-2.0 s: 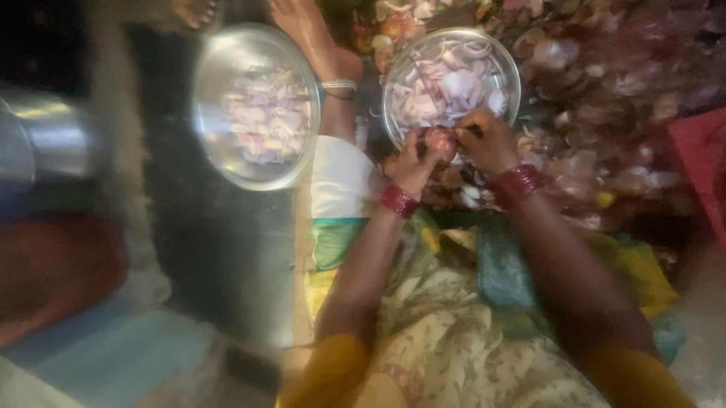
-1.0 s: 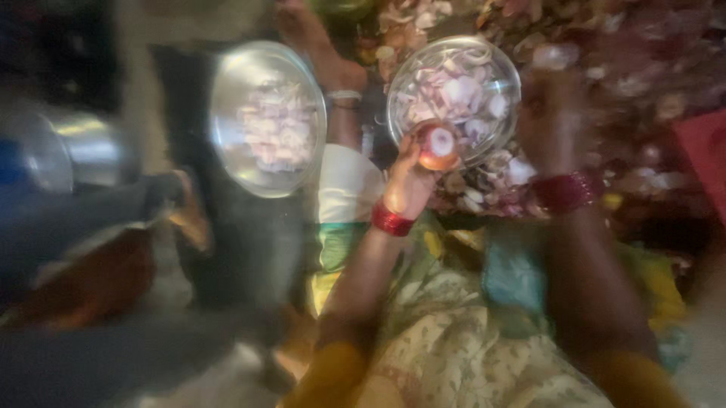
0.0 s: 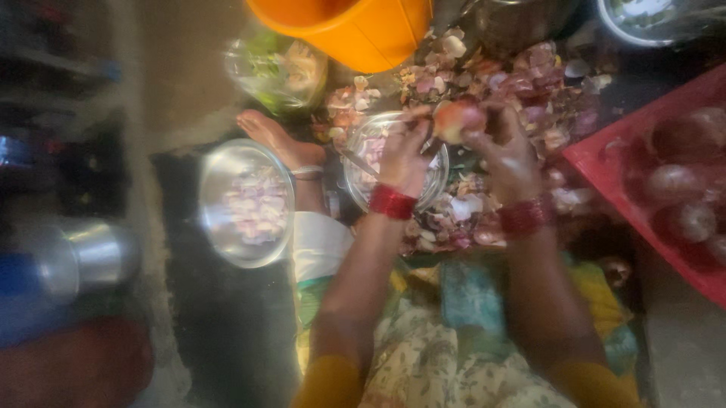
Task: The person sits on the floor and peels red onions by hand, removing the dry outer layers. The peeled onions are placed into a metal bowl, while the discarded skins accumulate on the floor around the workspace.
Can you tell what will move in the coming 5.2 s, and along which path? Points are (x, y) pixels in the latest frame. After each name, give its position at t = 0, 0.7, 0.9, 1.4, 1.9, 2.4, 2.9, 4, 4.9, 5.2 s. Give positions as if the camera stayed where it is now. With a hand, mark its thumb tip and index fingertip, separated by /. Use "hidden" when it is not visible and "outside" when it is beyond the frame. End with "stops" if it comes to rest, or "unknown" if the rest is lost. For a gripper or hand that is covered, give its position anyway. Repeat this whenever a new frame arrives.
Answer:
red onion: (459, 120) (502, 101) (514, 90) (476, 110) (450, 131) (442, 133) (454, 177) (392, 211) (390, 215) (386, 203)
left hand: (424, 125)/(423, 110) (453, 138)/(449, 131) (465, 171)/(463, 155) (453, 142)/(428, 115) (430, 141)/(419, 127) (438, 157)/(423, 121) (459, 184)/(438, 156) (398, 228)/(372, 199) (401, 230)/(374, 200) (390, 220)/(368, 192)
right hand: (460, 136)/(472, 107) (528, 97)/(501, 91) (541, 94)/(516, 85) (480, 126)/(498, 92) (458, 152)/(470, 104) (455, 156)/(456, 110) (439, 191)/(431, 166) (409, 221)/(396, 194) (405, 225)/(383, 197) (398, 212)/(381, 186)

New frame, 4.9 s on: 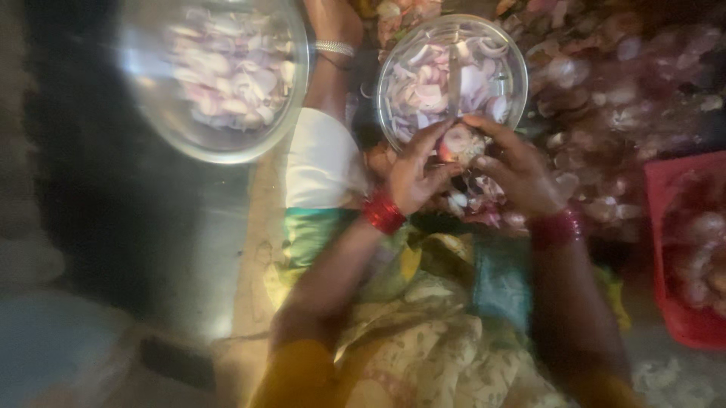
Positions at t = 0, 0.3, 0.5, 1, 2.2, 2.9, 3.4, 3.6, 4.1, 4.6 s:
red onion: (462, 145) (471, 129) (467, 131) (453, 129) (611, 62) (623, 57) (671, 59) (669, 63) (679, 53) (703, 63)
left hand: (462, 168)/(451, 117) (458, 151)/(455, 103) (460, 142)/(451, 111) (437, 128)/(442, 121) (592, 76)/(589, 35) (599, 80)/(604, 30) (655, 79)/(658, 43) (639, 60)/(650, 41) (597, 139)/(604, 133) (682, 94)/(697, 25)
right hand: (476, 165)/(470, 120) (484, 147)/(479, 104) (482, 134)/(475, 107) (479, 116)/(477, 111) (632, 81)/(651, 50) (629, 85)/(668, 41) (666, 85)/(689, 43) (669, 89)/(692, 45) (688, 77)/(713, 40) (710, 89)/outside

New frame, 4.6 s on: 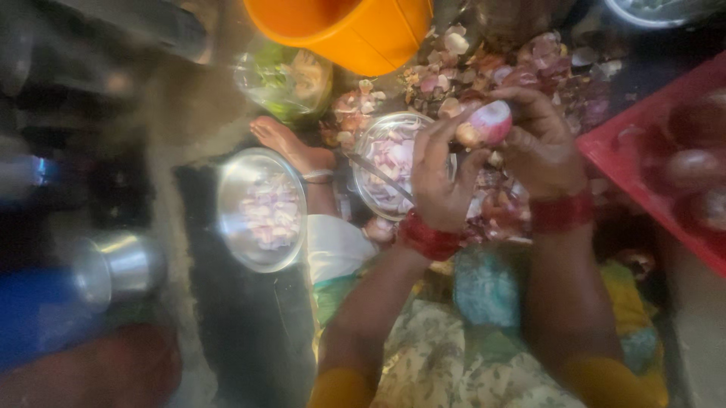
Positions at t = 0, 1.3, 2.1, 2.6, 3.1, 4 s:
red onion: (488, 122) (489, 117) (481, 115) (449, 139) (432, 141) (427, 133)
left hand: (487, 151)/(452, 113) (486, 144)/(464, 121) (491, 181)/(470, 152) (452, 163)/(426, 123) (439, 162)/(414, 125) (429, 156)/(407, 117)
right hand: (514, 131)/(503, 95) (511, 127)/(501, 87) (487, 130)/(503, 91) (468, 149)/(464, 118) (454, 152)/(464, 123) (443, 151)/(456, 141)

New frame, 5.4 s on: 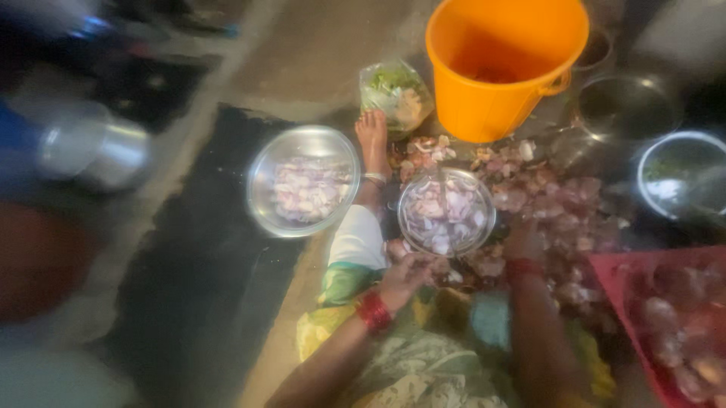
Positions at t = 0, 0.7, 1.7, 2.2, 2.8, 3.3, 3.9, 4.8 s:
red onion: (436, 267) (483, 295) (437, 255) (437, 263) (437, 260) (438, 261) (435, 265) (431, 270)
left hand: (429, 271)/(430, 259) (464, 308)/(457, 275) (439, 278)/(422, 247) (438, 279)/(429, 250) (438, 275)/(429, 248) (439, 281)/(431, 251) (436, 283)/(439, 248) (431, 285)/(442, 251)
right hand: (520, 237)/(522, 231) (501, 298)/(492, 284) (451, 269)/(450, 243) (455, 265)/(452, 248) (453, 271)/(456, 269) (453, 277)/(465, 253) (445, 282)/(454, 263) (442, 287)/(447, 272)

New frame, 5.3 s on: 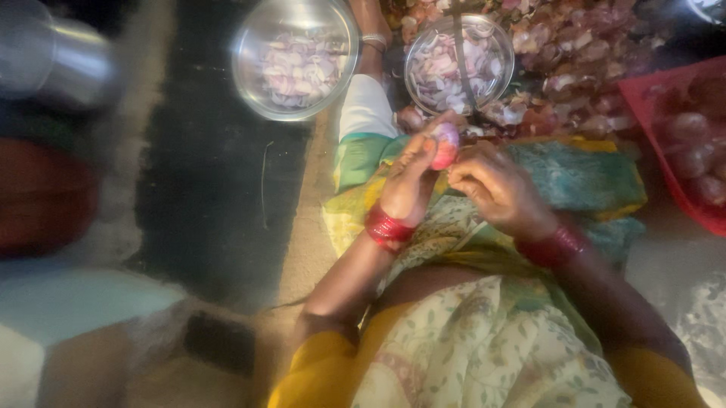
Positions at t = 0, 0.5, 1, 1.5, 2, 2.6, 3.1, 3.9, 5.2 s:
red onion: (444, 145) (455, 149) (452, 147) (431, 136) (432, 143) (449, 151) (449, 153) (434, 147) (440, 164)
left hand: (430, 146)/(452, 118) (438, 155)/(454, 122) (443, 155)/(449, 117) (412, 137)/(433, 118) (407, 147)/(436, 117) (429, 161)/(449, 123) (443, 165)/(451, 129) (417, 149)/(427, 116) (432, 150)/(449, 133)
right hand: (458, 182)/(460, 175) (456, 172)/(465, 151) (457, 169)/(462, 151) (451, 191)/(446, 181) (589, 112)/(587, 102) (461, 177)/(479, 147) (465, 178)/(473, 162) (470, 172)/(471, 165) (449, 185)/(447, 165)

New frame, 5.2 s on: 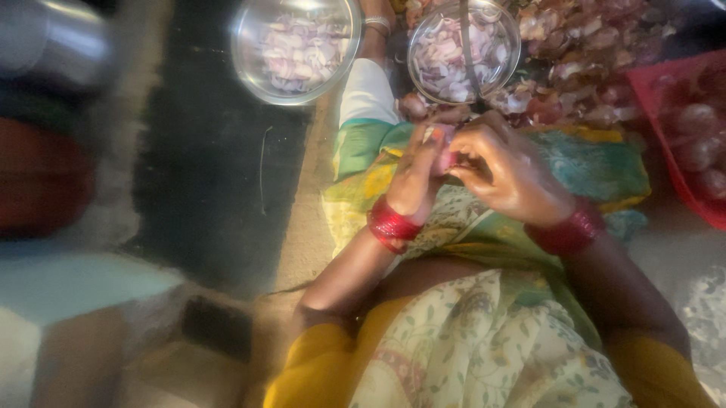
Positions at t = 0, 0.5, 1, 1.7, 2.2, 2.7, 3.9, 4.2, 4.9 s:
red onion: (444, 150) (435, 147) (437, 147) (434, 147) (433, 144) (433, 142) (437, 130) stops
left hand: (435, 135)/(454, 116) (418, 124)/(448, 123) (424, 126)/(439, 126) (419, 129)/(435, 129) (418, 128)/(434, 124) (411, 123)/(443, 117) (410, 124)/(443, 111) (410, 125)/(442, 105) (420, 134)/(430, 109)
right hand: (452, 172)/(451, 151) (455, 178)/(455, 167) (449, 171)/(441, 150) (448, 170)/(442, 153) (448, 165)/(445, 142) (461, 148)/(464, 136) (451, 157)/(451, 140) (450, 161)/(457, 133) (450, 154)/(461, 134)

